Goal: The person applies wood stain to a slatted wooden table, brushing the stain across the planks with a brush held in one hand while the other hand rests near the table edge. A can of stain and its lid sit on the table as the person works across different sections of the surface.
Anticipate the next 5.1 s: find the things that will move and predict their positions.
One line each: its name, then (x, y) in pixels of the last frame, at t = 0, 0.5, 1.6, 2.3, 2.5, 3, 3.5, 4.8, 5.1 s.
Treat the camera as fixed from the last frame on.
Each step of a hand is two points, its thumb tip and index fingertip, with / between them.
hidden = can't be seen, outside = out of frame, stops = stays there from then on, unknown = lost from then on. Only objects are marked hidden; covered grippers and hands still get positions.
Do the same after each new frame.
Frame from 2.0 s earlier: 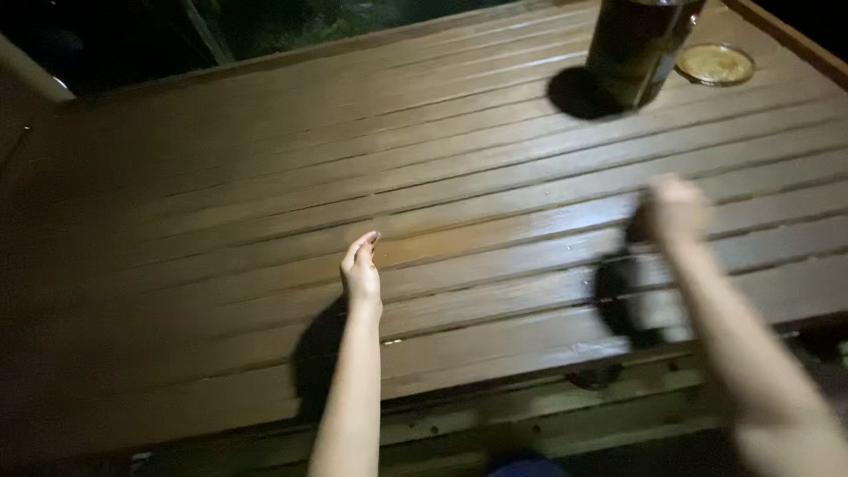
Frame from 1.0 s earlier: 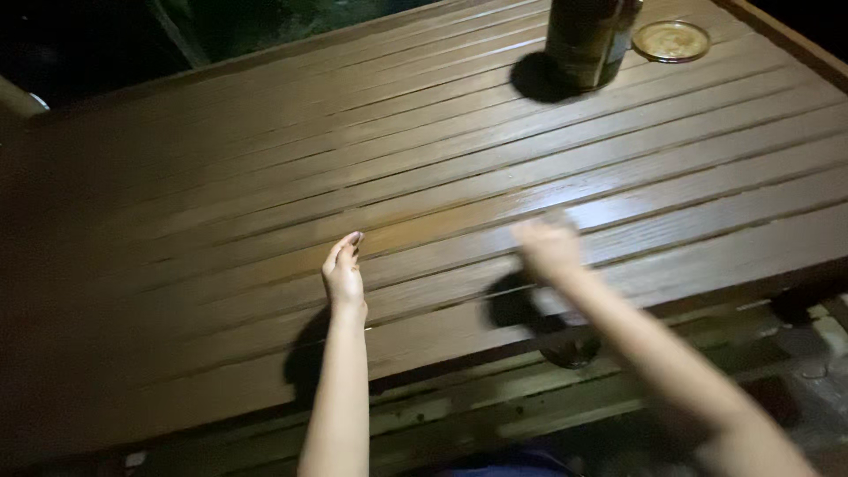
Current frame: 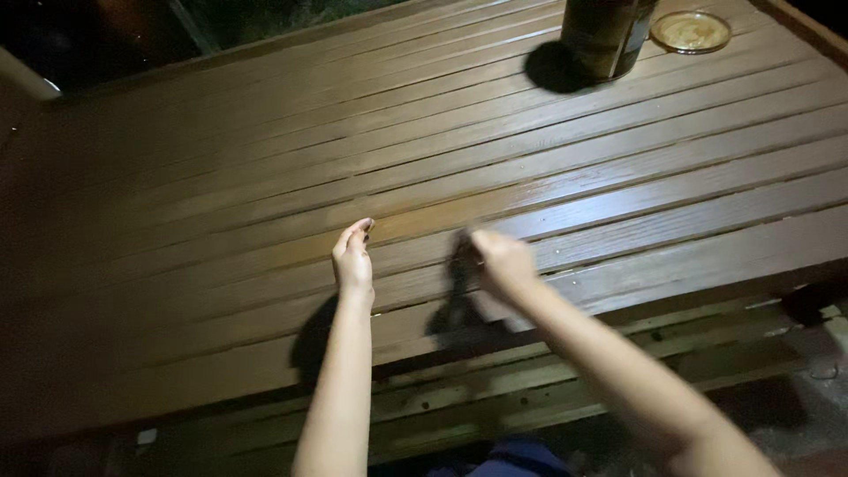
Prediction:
paintbrush with yellow handle: (470, 246) (670, 226) (548, 254) (586, 233) (464, 264) (545, 239) (346, 298) (498, 245) (410, 281)
left hand: (358, 229)/(370, 218) (360, 234)/(371, 223) (347, 237)/(359, 226) (315, 249)/(325, 236) (307, 260)/(319, 246) (301, 262)/(313, 249) (301, 261)/(312, 248) (267, 279)/(277, 265) (268, 283)/(277, 270)
right hand: (491, 251)/(488, 244) (658, 216)/(672, 219) (518, 270)/(522, 271) (569, 231)/(588, 228) (443, 282)/(443, 279) (552, 221)/(564, 219) (354, 303)/(360, 294) (501, 221)/(509, 224) (410, 281)/(424, 273)

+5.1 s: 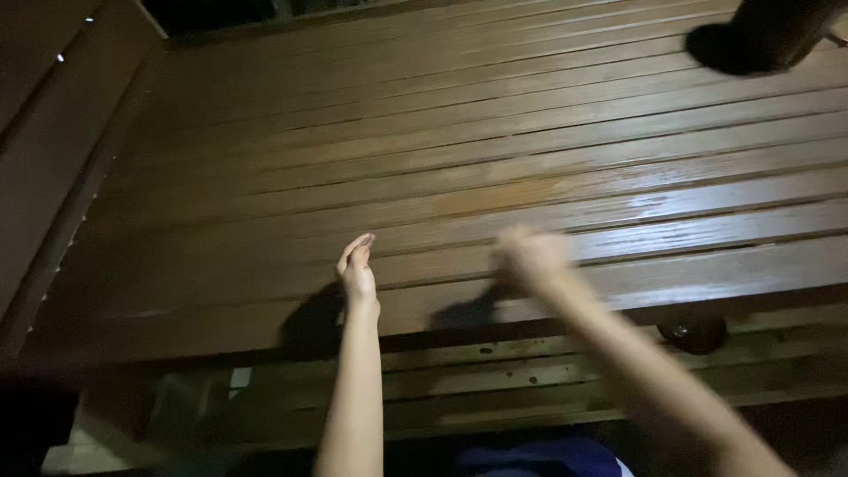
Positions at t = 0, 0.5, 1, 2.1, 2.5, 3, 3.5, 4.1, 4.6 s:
paintbrush with yellow handle: (505, 258) (486, 238) (543, 238) (751, 191) (547, 239) (699, 214) (600, 234) (652, 233) (657, 224)
left hand: (362, 245)/(369, 234) (375, 232)/(383, 221) (416, 214)/(424, 203) (420, 226)/(427, 216) (439, 217)/(446, 207) (426, 222)/(433, 210) (407, 215)/(417, 205) (385, 222)/(395, 210) (395, 222)/(407, 212)
right hand: (505, 259)/(521, 252) (523, 223)/(515, 223) (589, 254)/(578, 237) (747, 206)/(761, 202) (582, 264)/(580, 254) (693, 240)/(698, 236) (622, 254)/(628, 248) (654, 251)/(668, 259) (669, 225)/(689, 229)

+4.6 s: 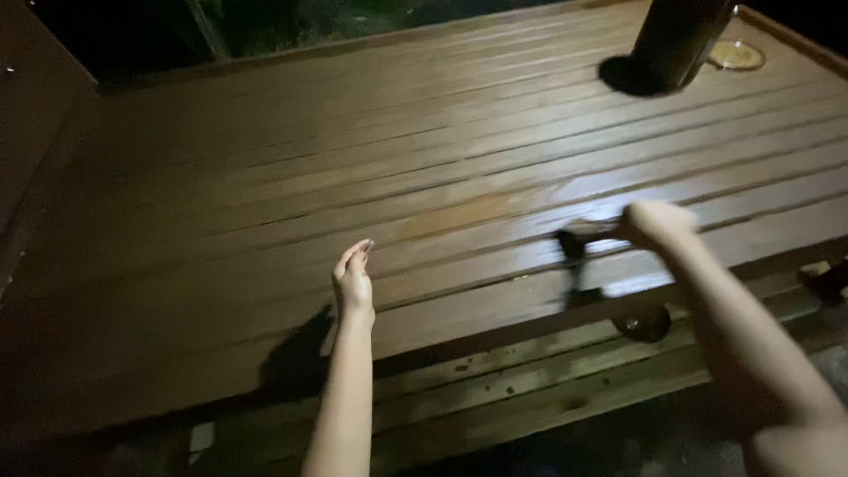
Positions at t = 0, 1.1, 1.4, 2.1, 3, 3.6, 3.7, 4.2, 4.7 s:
paintbrush with yellow handle: (599, 231) (613, 242) (487, 289) (461, 305) (547, 223) (441, 258) (526, 220) (377, 262) (539, 193)
left hand: (358, 252)/(369, 241) (358, 254)/(366, 241) (373, 238)/(383, 227) (365, 244)/(375, 232) (331, 261)/(342, 250) (324, 262)/(335, 253) (323, 263)/(335, 253) (318, 264)/(328, 255) (313, 270)/(323, 261)
right hand: (610, 230)/(626, 232) (620, 230)/(630, 233) (528, 302)/(525, 293) (512, 312)/(508, 312) (562, 247)/(566, 249) (466, 270)/(479, 268) (536, 237)/(547, 236) (400, 276)/(402, 267) (520, 211)/(535, 207)

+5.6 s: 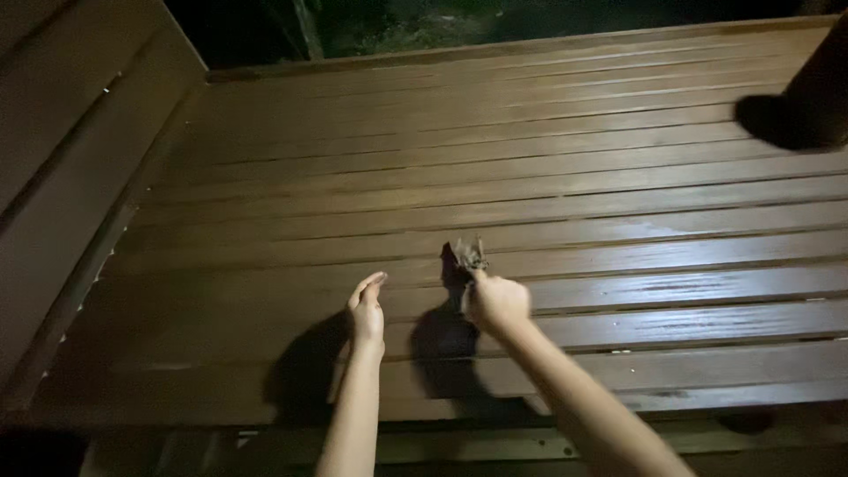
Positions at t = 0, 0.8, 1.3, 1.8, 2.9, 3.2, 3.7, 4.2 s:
paintbrush with yellow handle: (473, 266) (427, 271) (493, 242) (594, 258) (436, 292) (508, 305) (425, 310) (682, 287)
left hand: (371, 282)/(382, 274) (364, 284)/(374, 276) (349, 284)/(359, 275) (364, 276)/(375, 268) (352, 291)/(363, 282) (367, 281)/(378, 272) (361, 282)/(373, 271) (385, 270)/(397, 261)
right hand: (491, 285)/(499, 282) (457, 288)/(467, 287) (497, 268)/(503, 267) (594, 274)/(606, 286) (462, 321)/(468, 302) (532, 333)/(547, 328) (455, 337)/(456, 325) (661, 301)/(675, 307)

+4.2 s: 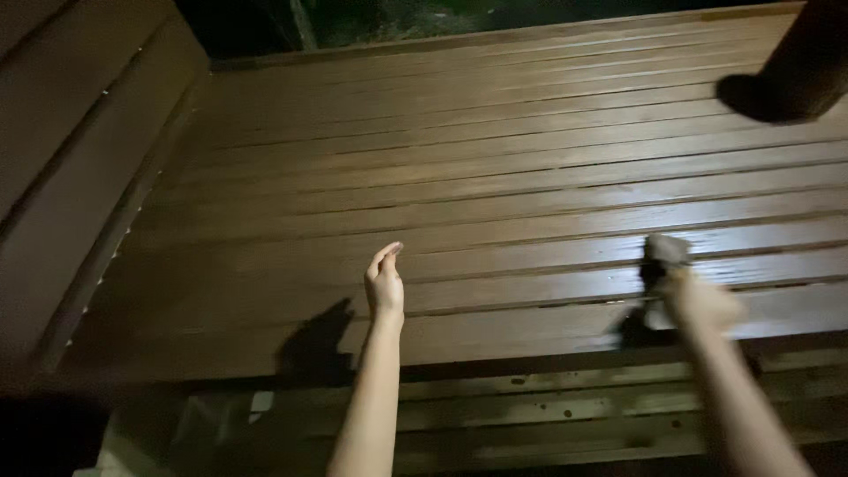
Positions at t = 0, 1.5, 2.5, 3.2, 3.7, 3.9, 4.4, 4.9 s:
paintbrush with yellow handle: (672, 262) (765, 226) (796, 219) (780, 200) (658, 208) (765, 190) (645, 201) (485, 226)
left hand: (388, 250)/(399, 243) (471, 222)/(479, 215) (510, 213)/(518, 207) (513, 214)/(521, 207) (516, 214)/(523, 208) (509, 219)/(516, 213) (491, 214)/(492, 208) (446, 228)/(444, 219)
right hand: (652, 277)/(665, 282) (757, 234)/(769, 244) (806, 239)/(827, 236) (764, 216)/(766, 217) (682, 225)/(677, 221) (760, 206)/(763, 209) (659, 221)/(664, 224) (505, 244)/(506, 239)

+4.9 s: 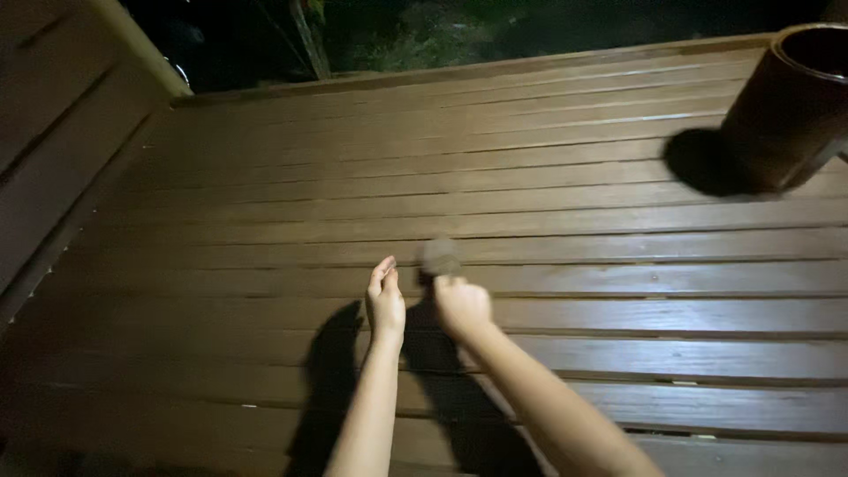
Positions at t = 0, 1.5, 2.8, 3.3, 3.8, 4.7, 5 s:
paintbrush with yellow handle: (440, 268) (782, 235) (767, 67) (762, 80) (752, 80) (736, 79) (613, 133)
left hand: (390, 269)/(394, 258) (475, 248)/(479, 237) (460, 253)/(465, 244) (472, 247)/(478, 240) (465, 243)/(471, 233) (465, 235)/(471, 227) (459, 233)/(468, 226)
right hand: (459, 289)/(462, 283) (801, 235)/(812, 241) (764, 26)/(762, 37) (784, 88)/(789, 100) (753, 103)/(760, 107) (767, 91)/(758, 108) (662, 134)/(647, 145)

